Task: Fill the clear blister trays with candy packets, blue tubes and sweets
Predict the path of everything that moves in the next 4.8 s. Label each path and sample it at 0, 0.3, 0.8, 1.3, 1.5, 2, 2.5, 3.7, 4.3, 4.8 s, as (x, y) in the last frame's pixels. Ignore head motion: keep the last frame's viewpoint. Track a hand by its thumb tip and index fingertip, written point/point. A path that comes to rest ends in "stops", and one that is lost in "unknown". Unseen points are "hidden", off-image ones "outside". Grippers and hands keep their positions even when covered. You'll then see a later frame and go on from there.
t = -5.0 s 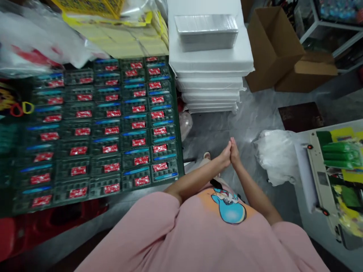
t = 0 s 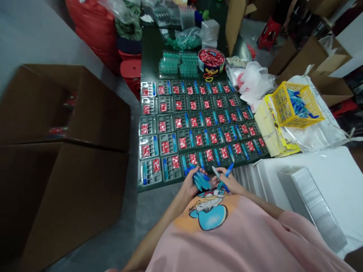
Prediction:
bunch of blue tubes: (201, 181) (209, 158) (214, 149) (208, 122) (207, 113) (206, 113) (204, 115) (196, 117) (186, 122) (180, 122)
blue tube: (226, 175) (238, 138) (237, 102) (236, 97) (236, 96) (223, 102) (218, 105) stops
left hand: (200, 169)/(199, 169) (213, 152)/(210, 151) (221, 149)/(219, 149) unknown
right hand: (216, 177)/(214, 171) (233, 134)/(232, 135) (237, 104)/(236, 104) (237, 99)/(237, 99) (235, 98)/(236, 98) (224, 104)/(224, 100) (233, 101)/(235, 99) (202, 113)/(203, 113) (202, 108)/(202, 106) (185, 120)/(187, 119)

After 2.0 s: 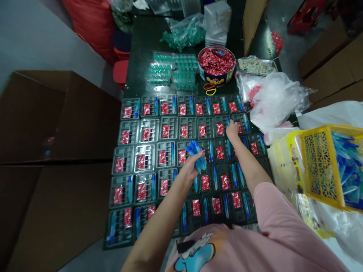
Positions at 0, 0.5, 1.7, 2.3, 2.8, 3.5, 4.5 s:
bunch of blue tubes: (196, 156) (195, 155) (184, 156) (172, 160) (164, 160) (148, 166) (134, 170)
blue tube: (229, 122) (221, 127) stops
left hand: (203, 153)/(202, 153) (202, 153)/(200, 154) (191, 153)/(188, 154) (177, 155)/(176, 154) (170, 155)/(169, 155) (150, 164)/(151, 160) (134, 165)/(135, 161)
right hand: (229, 127)/(230, 121) (241, 125)/(245, 121) (195, 147)/(197, 145) (198, 134)/(199, 130) (170, 159)/(173, 155) (175, 132)/(177, 130) (159, 134)/(162, 130)

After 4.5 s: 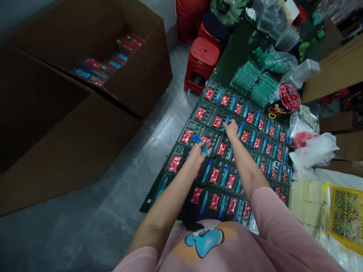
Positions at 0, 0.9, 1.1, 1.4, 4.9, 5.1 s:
bunch of blue tubes: (201, 145) (196, 158) (196, 163) (196, 161) hidden hidden
left hand: (206, 141)/(204, 138) (200, 151)/(199, 147) (201, 157)/(200, 153) (198, 157)/(195, 153) (262, 203)/(262, 197) (274, 212)/(269, 196)
right hand: (223, 124)/(227, 122) (211, 117)/(215, 112) (209, 117)/(213, 112) (212, 117)/(214, 115) unknown

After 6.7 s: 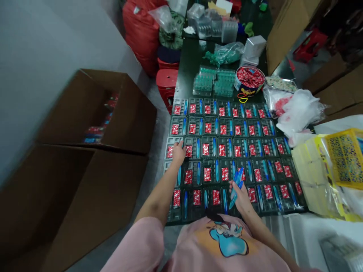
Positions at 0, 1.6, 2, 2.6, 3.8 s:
left hand: (185, 147)/(185, 142) (235, 188)/(230, 182) (236, 192)/(232, 186) (229, 200)/(225, 195) (235, 198)/(231, 192)

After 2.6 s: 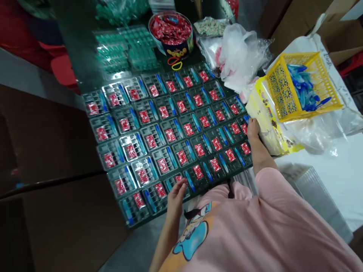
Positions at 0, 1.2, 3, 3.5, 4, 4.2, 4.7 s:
left hand: (185, 185)/(185, 181) (187, 182)/(187, 176) (199, 243)/(197, 229) (196, 234)/(193, 223) (178, 243)/(180, 231) (155, 262)/(160, 247) outside
right hand: (251, 122)/(249, 121) (250, 130)/(248, 125) unknown

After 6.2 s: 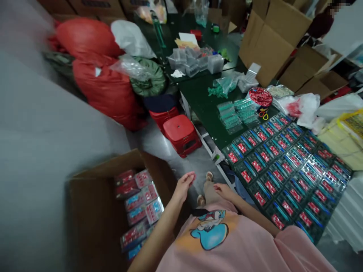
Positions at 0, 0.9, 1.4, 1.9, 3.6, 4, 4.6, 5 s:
metal tray of pale sweets: (280, 91) (280, 91) (280, 91) (280, 91) hidden (265, 98) (239, 137) (251, 174)
left hand: (194, 175)/(194, 173) (219, 119)/(216, 123) (228, 101)/(225, 104) (230, 98)/(227, 101) (229, 102)/(230, 103) (234, 94)/(233, 97) (239, 125)/(239, 128) (246, 161)/(244, 161)
right hand: (215, 191)/(211, 188) (217, 142)/(215, 144) (218, 129)/(217, 130) (225, 124)/(224, 126) unknown

